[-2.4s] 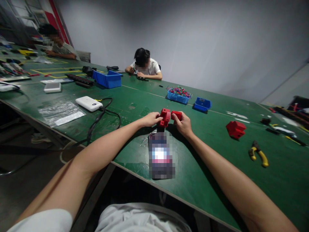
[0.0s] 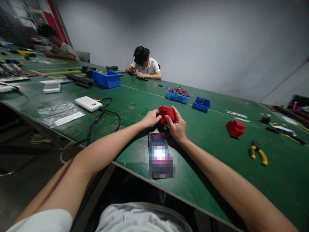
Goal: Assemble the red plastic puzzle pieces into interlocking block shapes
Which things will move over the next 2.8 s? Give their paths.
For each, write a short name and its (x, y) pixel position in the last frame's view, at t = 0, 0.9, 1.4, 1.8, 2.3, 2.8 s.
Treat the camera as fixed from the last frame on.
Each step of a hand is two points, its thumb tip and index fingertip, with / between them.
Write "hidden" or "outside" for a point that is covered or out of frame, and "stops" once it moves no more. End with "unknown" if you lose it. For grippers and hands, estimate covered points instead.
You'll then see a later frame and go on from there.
right hand: (166, 117)/(171, 107) (161, 121)/(165, 112) (160, 121)/(164, 114) (162, 119)/(165, 114) (166, 119)/(171, 109) (167, 118)/(166, 109)

